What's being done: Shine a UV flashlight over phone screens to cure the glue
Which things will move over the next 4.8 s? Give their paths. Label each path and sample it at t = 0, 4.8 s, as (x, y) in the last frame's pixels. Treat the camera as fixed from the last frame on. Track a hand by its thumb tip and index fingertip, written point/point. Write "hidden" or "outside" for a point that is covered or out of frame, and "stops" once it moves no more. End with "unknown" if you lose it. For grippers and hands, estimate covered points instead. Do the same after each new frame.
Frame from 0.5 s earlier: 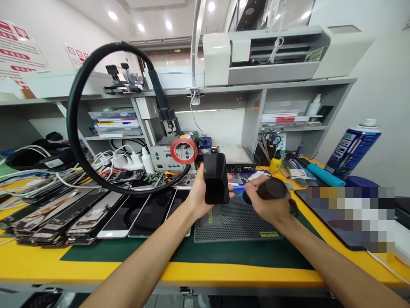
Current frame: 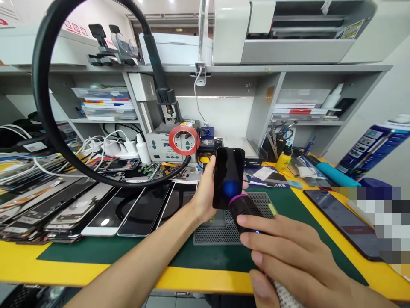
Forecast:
left hand: (215, 156)/(244, 174) (219, 158)/(255, 182)

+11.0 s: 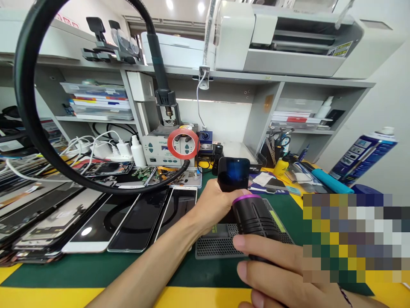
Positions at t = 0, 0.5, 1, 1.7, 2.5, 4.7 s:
black UV flashlight with purple ring: hidden hidden (254, 227) (255, 232) (238, 246) hidden
black phone screen: (232, 187) (231, 189) (232, 189) (231, 189) (230, 185) (249, 193)
left hand: (254, 189)/(251, 192) (216, 157)/(246, 175) (223, 158)/(249, 183) (221, 158)/(247, 183) (214, 153)/(251, 180) (232, 168)/(271, 200)

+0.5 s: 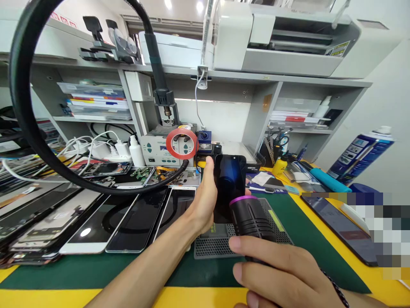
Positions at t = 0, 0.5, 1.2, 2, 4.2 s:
black UV flashlight with purple ring: hidden (252, 226) (252, 231) (236, 245) hidden
black phone screen: (229, 188) (230, 188) (229, 188) (228, 185) (247, 193)
left hand: (214, 157)/(245, 174) (221, 157)/(247, 182) (219, 157)/(245, 183) (212, 153)/(249, 179) (230, 167)/(269, 200)

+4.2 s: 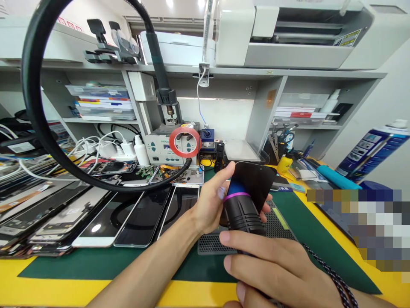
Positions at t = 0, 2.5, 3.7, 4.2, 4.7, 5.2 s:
black UV flashlight with purple ring: hidden (268, 217) (297, 254) (296, 248) (289, 262) (289, 262)
black phone screen: (250, 190) (228, 183) hidden (233, 221) (225, 217) (225, 217)
left hand: (232, 165)/(272, 197) (214, 150)/(244, 165) unknown

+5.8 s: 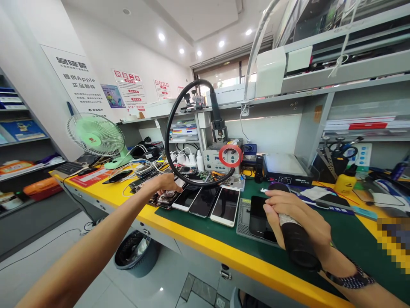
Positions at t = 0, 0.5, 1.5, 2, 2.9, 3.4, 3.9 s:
black UV flashlight with purple ring: (293, 232) (293, 232) (310, 193) (306, 194) (305, 193) (310, 194) (313, 202)
black phone screen: hidden hidden (171, 195) (173, 193) (218, 187) (251, 180) (257, 183)
left hand: (177, 189)/(173, 188) (178, 190)/(175, 188) (176, 190)/(173, 186) (163, 186)/(160, 191) (214, 176)/(229, 180) (244, 164)/(263, 172) (248, 163)/(275, 179)
right hand: (268, 209)/(269, 213) (268, 209)/(269, 211) (282, 183)/(282, 195) (279, 181)/(283, 194) (281, 181)/(285, 194) (285, 179)/(288, 191) (280, 183)/(281, 189)

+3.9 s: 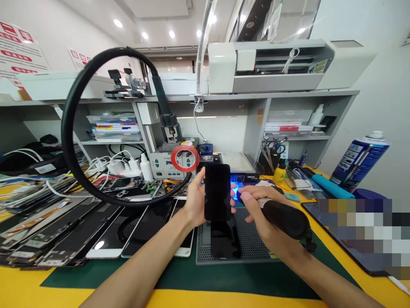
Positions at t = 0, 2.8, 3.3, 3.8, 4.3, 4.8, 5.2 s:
black UV flashlight with purple ring: (279, 214) hidden (244, 218) (235, 227) (222, 242) (220, 245) (221, 248)
black phone screen: (217, 192) (226, 197) (223, 194) (216, 188) (212, 183) stops
left hand: (206, 168)/(234, 185) (214, 171)/(239, 180) (210, 168)/(230, 169) (202, 163)/(230, 173) (196, 161)/(227, 179) (196, 161)/(228, 179) (193, 160)/(225, 174)

